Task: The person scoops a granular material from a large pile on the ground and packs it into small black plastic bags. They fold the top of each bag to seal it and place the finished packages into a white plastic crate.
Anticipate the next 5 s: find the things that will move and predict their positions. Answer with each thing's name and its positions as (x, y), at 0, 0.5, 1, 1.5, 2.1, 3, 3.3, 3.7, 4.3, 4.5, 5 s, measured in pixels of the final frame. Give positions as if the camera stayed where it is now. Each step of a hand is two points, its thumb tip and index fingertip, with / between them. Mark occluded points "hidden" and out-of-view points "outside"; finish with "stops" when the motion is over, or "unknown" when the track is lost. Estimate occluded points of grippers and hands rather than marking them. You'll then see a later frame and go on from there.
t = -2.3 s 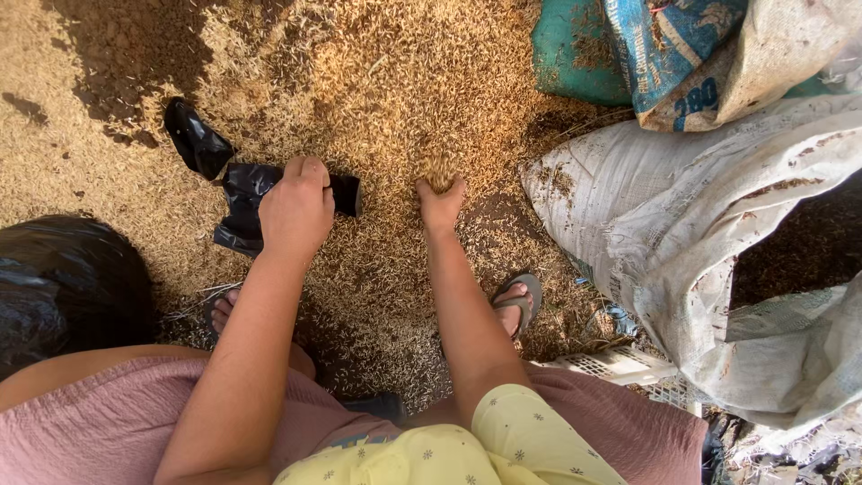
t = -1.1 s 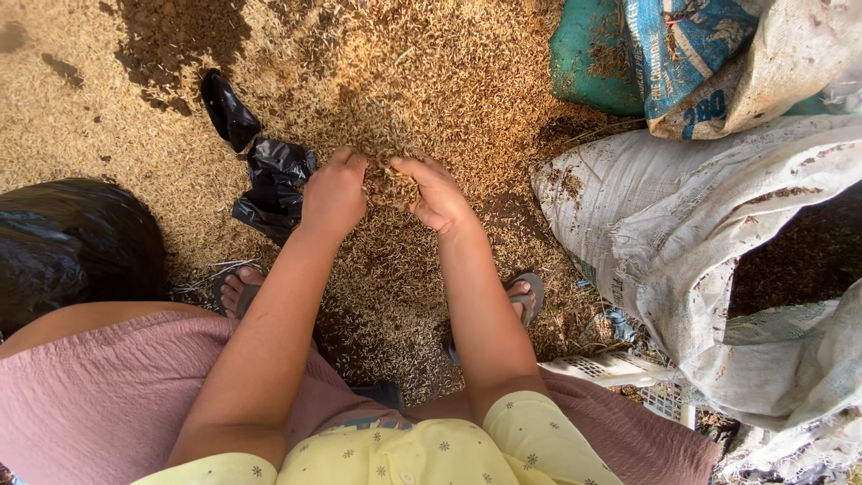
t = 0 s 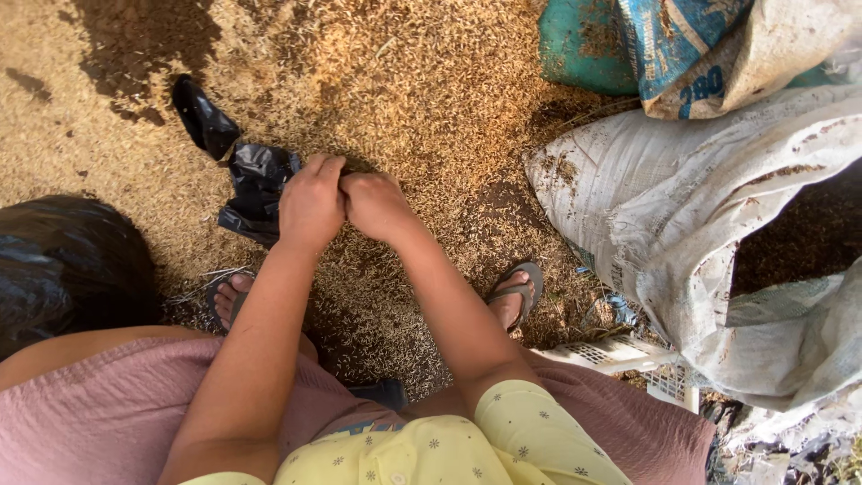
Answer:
left hand: (333, 186)/(341, 160) (356, 202)/(352, 199) (347, 178)/(341, 167) (333, 175)/(337, 158) (331, 177)/(335, 151) (342, 162)/(345, 154) (347, 161)/(348, 159) (344, 174)/(337, 151) (356, 160)/(355, 160) (351, 165)/(345, 154) (332, 199)/(346, 189)
right hand: (355, 195)/(344, 197) (463, 130)/(498, 125) (433, 160)/(469, 146) (421, 106)/(390, 120) (344, 181)/(339, 170) (359, 174)/(362, 171) (363, 184)/(361, 178) (373, 181)/(381, 157) (363, 185)/(365, 183) (412, 144)/(408, 142) (434, 169)/(435, 168)

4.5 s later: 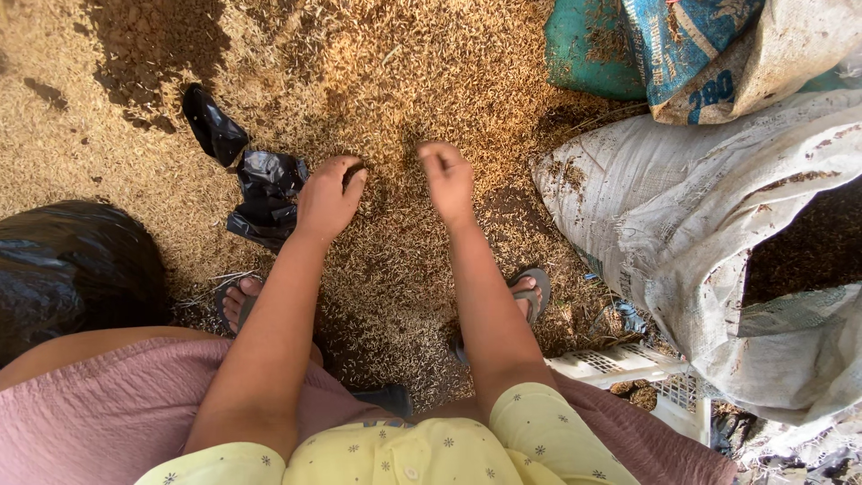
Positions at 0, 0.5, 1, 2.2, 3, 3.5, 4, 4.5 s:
left hand: (361, 173)/(355, 162) (342, 206)/(355, 197) (346, 207)/(351, 202) (360, 175)/(363, 168) (360, 179)/(356, 165) (373, 173)/(376, 173) (358, 189)/(346, 203) (358, 165)/(345, 159)
right hand: (422, 152)/(417, 150) (443, 176)/(444, 175) (364, 182)/(364, 151) (375, 193)/(375, 182) (384, 187)/(392, 175) (379, 189)/(380, 187) (370, 199)/(394, 168) (368, 208)/(404, 194)

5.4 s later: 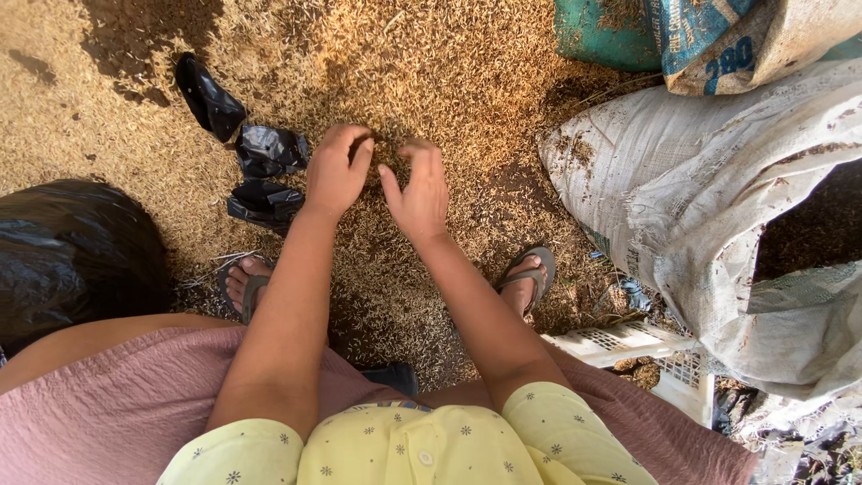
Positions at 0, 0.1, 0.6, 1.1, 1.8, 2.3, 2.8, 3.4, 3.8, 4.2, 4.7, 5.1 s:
small black plastic bag: (384, 154) (387, 157) (378, 147) (386, 159) (364, 161) (363, 164) (363, 154) (372, 149) (373, 160) (363, 163) (382, 156) (663, 228)
left hand: (367, 141)/(363, 135) (367, 142)/(361, 128) (368, 145)/(368, 135) (369, 146)/(370, 144) (368, 191)/(367, 188) (356, 182)/(356, 178) (348, 157)/(341, 150) (365, 147)/(364, 149) (359, 167)/(342, 147) (358, 167)/(341, 153) (368, 145)/(349, 136) (396, 202)/(386, 126)
right hand: (381, 164)/(402, 144) (379, 176)/(415, 156) (382, 166)/(380, 155) (416, 144)/(411, 142) (425, 155)/(434, 150) (385, 156)/(381, 140) (377, 142)/(371, 132) (376, 153)/(384, 154) (369, 175)/(386, 150) (370, 159)/(380, 146) (396, 147)/(394, 146) (722, 240)/(701, 232)

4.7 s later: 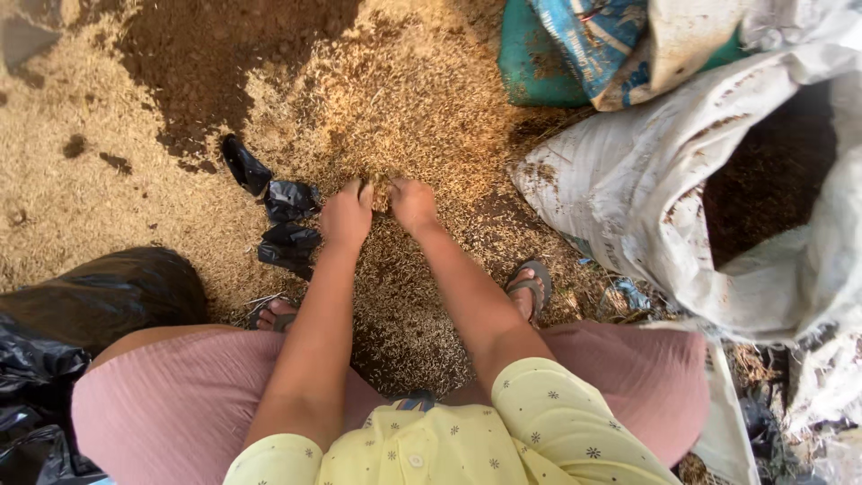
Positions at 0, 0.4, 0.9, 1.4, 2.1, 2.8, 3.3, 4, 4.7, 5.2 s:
small black plastic bag: (380, 195) (593, 192) (698, 433) (620, 385) hidden hidden hidden hidden hidden hidden
small black plastic bag: (291, 201) (291, 201) (291, 201) (291, 201) (291, 201) (299, 192) (406, 271) (429, 228) (418, 216) (415, 218)
left hand: (368, 185)/(353, 183) (394, 217)/(380, 157) (360, 274)/(345, 240) (382, 298)/(367, 268) (382, 266)/(374, 262) (293, 189)/(286, 175) (405, 241)/(404, 242) (398, 239)/(401, 231) (383, 224)/(371, 208) (371, 223)/(362, 210)
right hand: (390, 187)/(389, 189) (635, 191)/(622, 191) (725, 449)/(720, 440) (619, 374)/(618, 378) (699, 369)/(690, 369) (585, 301)/(589, 290) (420, 256)/(415, 186) (444, 264)/(465, 254) (407, 270)/(413, 243) (415, 248)/(403, 235)

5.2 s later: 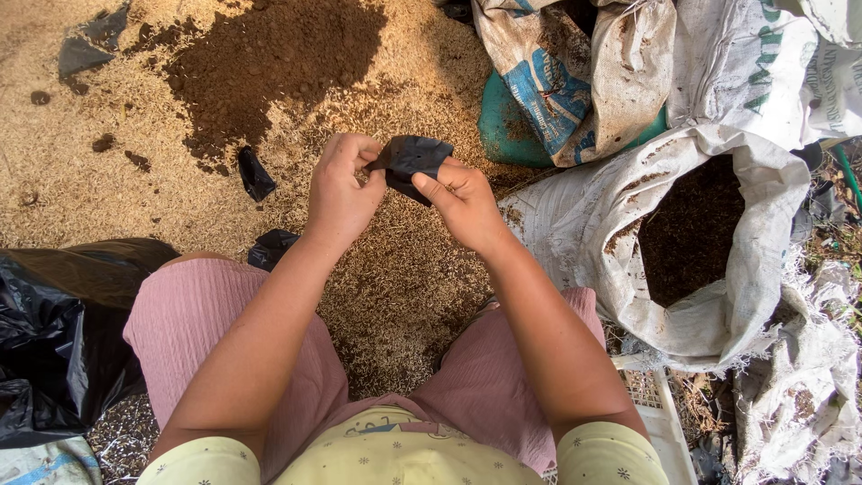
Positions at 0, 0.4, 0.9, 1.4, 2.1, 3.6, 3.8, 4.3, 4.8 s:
small black plastic bag: (414, 166) (421, 168) (421, 167) (415, 167) (416, 162) (398, 170) (377, 193) (361, 200) (365, 209)
left hand: (380, 171)/(376, 155) (386, 162)/(381, 157) (385, 164)/(380, 147) (378, 167)/(369, 131) (375, 158)/(363, 136) (356, 155)/(357, 148) (359, 194)/(355, 189) (359, 200)/(355, 197) (356, 208)/(354, 205)
right hand: (414, 181)/(404, 175) (400, 188)/(397, 167) (396, 198)/(398, 162) (391, 206)/(394, 168) (437, 173)/(417, 168) (393, 196)/(397, 177) (379, 215)/(370, 203) (401, 161)/(397, 161) (386, 181)/(398, 171)

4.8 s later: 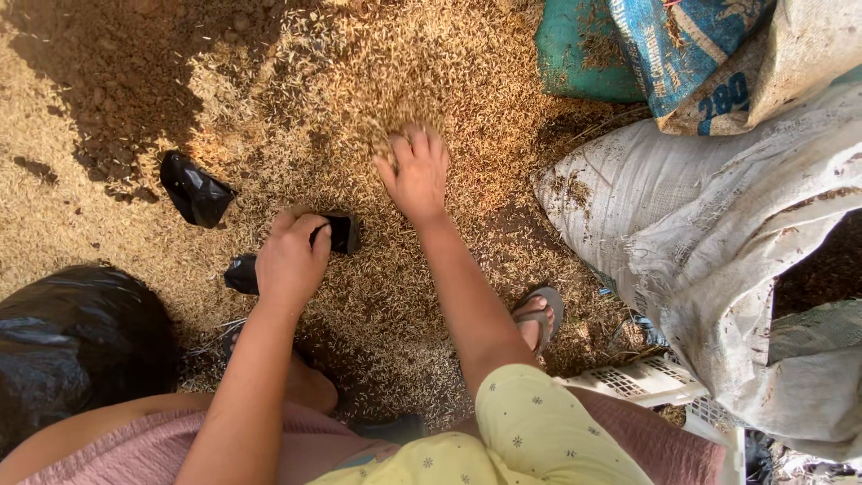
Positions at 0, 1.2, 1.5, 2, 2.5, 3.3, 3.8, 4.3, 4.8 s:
small black plastic bag: (337, 233) (342, 232) (345, 235) (341, 230) (333, 224) (342, 232) (346, 226) (345, 225) (353, 221)
left hand: (325, 229)/(323, 222) (324, 243)/(322, 215) (324, 239)/(322, 210) (326, 230)/(325, 223) (333, 234)/(298, 203) (334, 236)/(307, 207) (329, 232)/(335, 212) (327, 231)/(328, 212) (327, 228)/(319, 206)
right hand: (375, 157)/(393, 137) (351, 208)/(352, 208) (352, 220)/(346, 213) (382, 116)/(386, 109) outside (455, 222)/(464, 220) (412, 167)/(383, 171) (350, 217)/(342, 208) (357, 241)/(381, 210)

